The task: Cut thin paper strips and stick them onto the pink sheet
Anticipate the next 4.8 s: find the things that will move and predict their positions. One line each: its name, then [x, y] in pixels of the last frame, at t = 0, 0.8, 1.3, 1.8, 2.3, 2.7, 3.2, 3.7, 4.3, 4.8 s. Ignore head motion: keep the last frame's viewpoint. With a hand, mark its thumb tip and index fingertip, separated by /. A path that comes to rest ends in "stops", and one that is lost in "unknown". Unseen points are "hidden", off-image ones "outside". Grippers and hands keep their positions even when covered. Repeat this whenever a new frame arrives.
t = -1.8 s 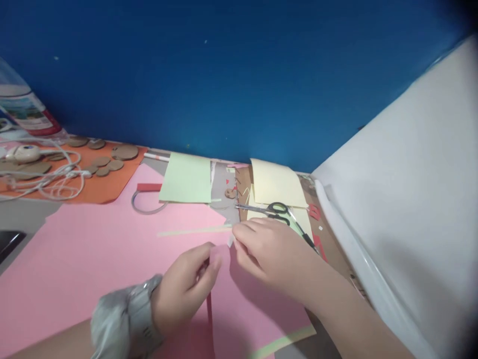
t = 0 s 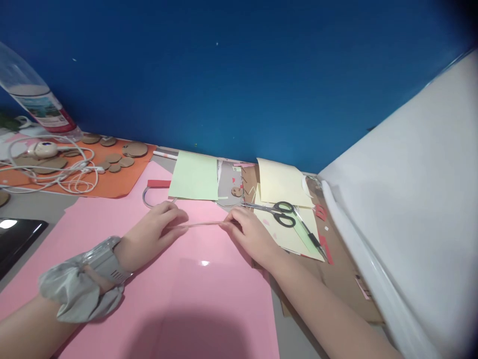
small pink sheet with a yellow-green border: [217, 314] [217, 314] [217, 314] [217, 314] [217, 314] [217, 314] [237, 329] [236, 318] [235, 316] [236, 320]
thin yellow paper strip: [202, 223] [201, 223] [200, 217] [211, 234] [208, 242] [194, 243] [203, 266] [214, 259] [213, 254] [212, 255]
left hand: [186, 226]/[188, 222] [180, 222]/[183, 222] [180, 216]/[171, 228] [184, 225]/[176, 239] [190, 239]/[184, 246] [193, 247]/[185, 245] [218, 356]/[230, 315] [210, 306]/[209, 295] [206, 306]/[209, 293] [208, 318]/[212, 289]
right hand: [225, 221]/[227, 229] [229, 217]/[215, 219] [230, 215]/[225, 226] [247, 236]/[248, 247] [225, 255]/[220, 227] [207, 237]/[208, 249] [213, 264]/[218, 277] [201, 255]/[207, 263] [204, 251]/[208, 260] [202, 255]/[206, 261]

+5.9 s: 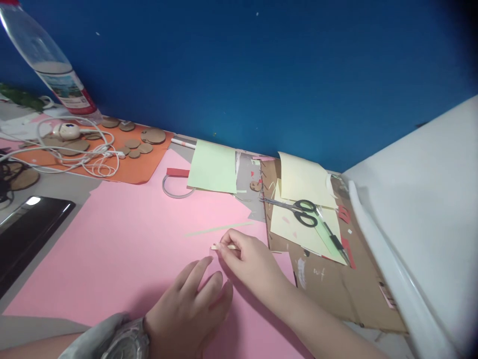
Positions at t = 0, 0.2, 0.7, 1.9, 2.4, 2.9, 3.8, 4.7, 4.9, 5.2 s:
left hand: [222, 308]/[229, 283] [224, 308]/[230, 284] [222, 307]/[229, 285] [224, 303]/[230, 284] [225, 309]/[230, 284] [199, 299]/[209, 272] [200, 286]/[207, 258] [206, 288]/[209, 250] [209, 293]/[210, 252] [217, 302]/[209, 251]

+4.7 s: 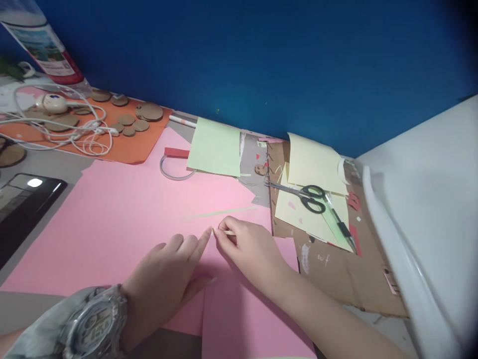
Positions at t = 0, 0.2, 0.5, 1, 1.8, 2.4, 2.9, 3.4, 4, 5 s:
small pink sheet with a yellow-green border: [253, 297] [253, 296] [253, 296] [254, 297] [259, 299] [259, 297] [256, 297] [237, 288] [230, 288] [232, 284]
thin yellow paper strip: [231, 233] [230, 233] [231, 233] [222, 236] [225, 240] [253, 228] [252, 234] [228, 227] [215, 231] [216, 226]
left hand: [206, 270]/[209, 233] [209, 274]/[210, 235] [217, 283]/[209, 235] [214, 281]/[211, 232] [215, 280]/[210, 233] [215, 282]/[209, 235] [215, 280]/[211, 232] [177, 275]/[187, 235] [160, 273]/[175, 235] [173, 278]/[181, 236]
right hand: [219, 229]/[224, 240] [220, 228]/[224, 240] [219, 229]/[228, 242] [223, 233]/[234, 246] [231, 242]/[230, 252] [275, 229]/[240, 232] [272, 227]/[273, 225] [249, 239]/[245, 240] [245, 230]/[238, 233] [251, 211]/[245, 215]

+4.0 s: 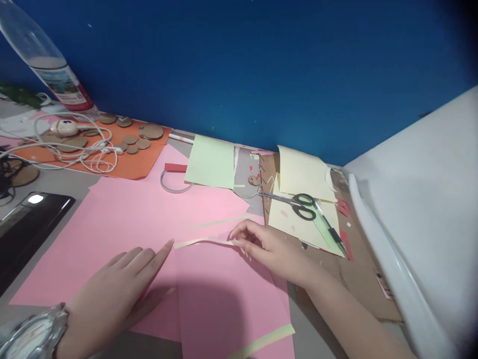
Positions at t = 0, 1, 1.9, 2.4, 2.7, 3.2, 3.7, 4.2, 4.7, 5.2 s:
left hand: [161, 284]/[175, 245] [173, 288]/[181, 246] [171, 284]/[182, 243] [171, 284]/[181, 244] [172, 285]/[181, 244] [171, 284]/[182, 243] [172, 284]/[181, 243] [168, 287]/[182, 243] [161, 283]/[175, 240] [204, 300]/[203, 238]
right hand: [240, 238]/[234, 242] [245, 220]/[240, 224] [251, 219]/[255, 230] stops

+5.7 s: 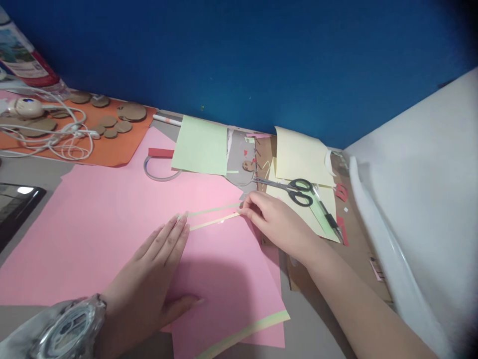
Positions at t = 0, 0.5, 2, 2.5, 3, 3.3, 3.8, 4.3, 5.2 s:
small pink sheet with a yellow-green border: [221, 280] [217, 281] [218, 279] [218, 278] [210, 290] [214, 282] [218, 280] [215, 284] [214, 287]
thin yellow paper strip: [207, 223] [208, 223] [210, 223] [210, 223] [211, 223] [211, 223] [211, 223] [204, 227] [197, 230]
left hand: [194, 293]/[192, 229] [192, 291]/[192, 227] [190, 288]/[190, 228] [190, 288]/[191, 228] [189, 290]/[191, 229] [189, 289]/[191, 229] [191, 290]/[191, 227] [179, 286]/[186, 233] [152, 274]/[164, 237]
right hand: [245, 206]/[249, 214] [246, 209]/[251, 220] [245, 210]/[252, 219] [251, 210]/[253, 215] [189, 261]/[188, 222] [219, 252]/[219, 219] [246, 240]/[247, 212] [228, 253]/[226, 222] [230, 251]/[220, 224]

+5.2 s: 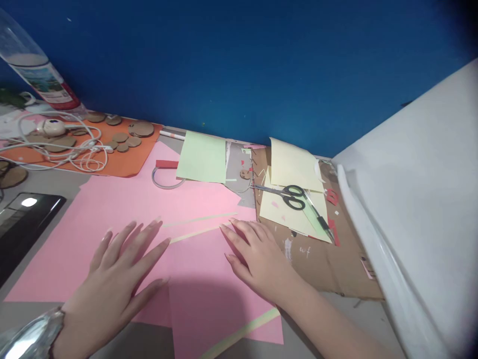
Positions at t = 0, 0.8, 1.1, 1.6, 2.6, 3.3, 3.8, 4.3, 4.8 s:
small pink sheet with a yellow-green border: [217, 285] [213, 275] [209, 272] [219, 251] [219, 251] [219, 251] [219, 251] [219, 251] [215, 274]
thin yellow paper strip: [200, 232] [198, 223] [195, 219] [208, 207] [208, 207] [208, 207] [208, 207] [208, 207] [213, 212]
thin green paper strip: [202, 218] [195, 218] [193, 215] [193, 203] [205, 200] [206, 200] [214, 218] [210, 220] [212, 226]
left hand: [159, 274]/[171, 240] [159, 269]/[168, 231] [146, 253]/[164, 225] [144, 240]/[151, 205] [179, 197]/[175, 205] [177, 193]/[167, 207] [187, 217]/[176, 224] [184, 221]/[184, 214] [177, 286]/[198, 239]
right hand: [231, 251]/[221, 227] [222, 210]/[220, 215] [223, 211]/[221, 217] [223, 212]/[219, 213] [234, 199]/[235, 204] [240, 194]/[244, 202] [248, 211]/[254, 218] [242, 214]/[232, 206] [201, 259]/[194, 230]

